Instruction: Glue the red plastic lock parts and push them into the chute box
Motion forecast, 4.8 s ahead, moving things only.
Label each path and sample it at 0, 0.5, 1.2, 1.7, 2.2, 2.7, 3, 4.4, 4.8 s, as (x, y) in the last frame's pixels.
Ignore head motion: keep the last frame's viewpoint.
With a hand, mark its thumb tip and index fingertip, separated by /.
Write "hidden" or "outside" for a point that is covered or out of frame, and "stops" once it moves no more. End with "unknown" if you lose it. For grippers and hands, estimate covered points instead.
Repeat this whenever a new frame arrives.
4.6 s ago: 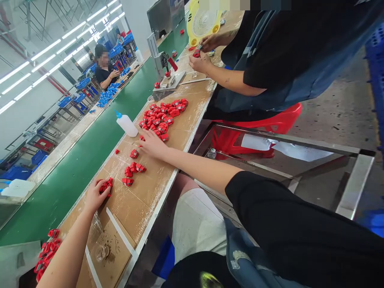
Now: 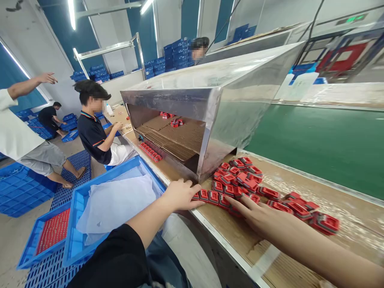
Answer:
row of red plastic parts: (151, 151) (151, 151) (151, 151) (151, 151) (162, 162) (174, 174) (177, 175) hidden hidden
left hand: (204, 204)/(196, 189) (218, 204)/(213, 191) (267, 201)/(260, 183) (293, 208)/(283, 195) unknown
right hand: (248, 215)/(223, 198) (278, 213)/(260, 199) (361, 226)/(348, 203) (324, 237)/(322, 204) (326, 228)/(323, 202) (221, 212)/(214, 195) (186, 193)/(184, 178) (250, 170)/(249, 172) unknown

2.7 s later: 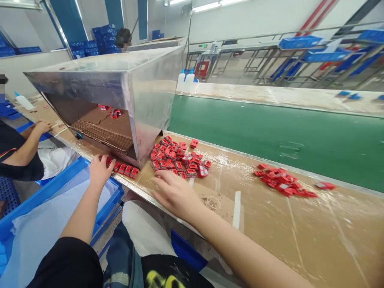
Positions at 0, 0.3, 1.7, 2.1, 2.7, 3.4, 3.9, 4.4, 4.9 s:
red plastic lock part: hidden hidden hidden hidden hidden (206, 166) (228, 165) (230, 165) (234, 171)
left hand: (114, 160)/(109, 156) (123, 166)/(120, 158) (153, 195)/(150, 180) (185, 180)/(182, 171) (188, 164)/(179, 155) (208, 145)/(214, 155) (237, 171)/(238, 164) (238, 174)/(237, 160) (246, 183)/(241, 168)
right hand: (156, 191)/(150, 179) (133, 184)/(129, 170) (168, 150)/(169, 151) unknown

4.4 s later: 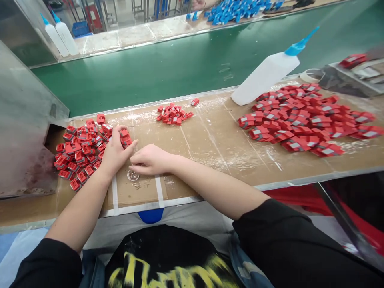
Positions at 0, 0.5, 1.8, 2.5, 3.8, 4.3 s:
red plastic lock part: (125, 138) (129, 142) (133, 144) (133, 142) (128, 144) (129, 147)
left hand: (134, 143)/(128, 130) (142, 147)/(135, 135) (143, 150)/(139, 138) (142, 148)/(138, 137) (140, 149)/(135, 138) (142, 151)/(138, 140)
right hand: (130, 169)/(143, 169) (134, 169)/(146, 170) (142, 136)/(153, 143) (142, 135)/(155, 143) (141, 129)/(140, 128) (134, 144)/(135, 139)

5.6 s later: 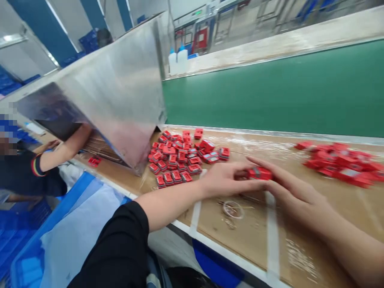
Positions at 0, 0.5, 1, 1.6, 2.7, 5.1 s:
red plastic lock part: (258, 174) (353, 195) outside outside stops
red plastic lock part: hidden hidden (229, 165) (235, 163) (259, 173) hidden

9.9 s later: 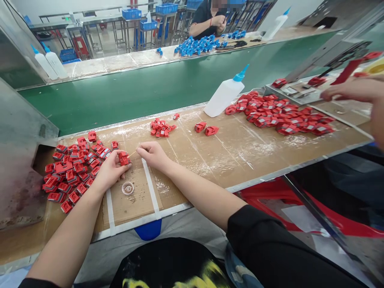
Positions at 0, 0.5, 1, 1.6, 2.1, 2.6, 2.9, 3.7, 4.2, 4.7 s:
red plastic lock part: (124, 159) (118, 153) (117, 153) (118, 157) (119, 155) (118, 153) (122, 157) (123, 160) (128, 165) (190, 136)
left hand: (134, 165)/(127, 156) (128, 158)/(122, 149) (128, 158)/(123, 147) (130, 161)/(126, 151) (131, 161)/(127, 146) (117, 150)/(126, 153) (119, 148)/(129, 158) (135, 163)/(132, 158) (132, 162)/(134, 160) (121, 159)/(122, 143)
right hand: (137, 149)/(148, 154) (127, 182)/(142, 178) (151, 135)/(152, 134) (140, 147)/(142, 148) (129, 147)/(127, 144) (133, 148)/(129, 145) (132, 157)/(124, 155) (128, 175)/(117, 153) (130, 171)/(121, 159) (136, 170)/(148, 170)

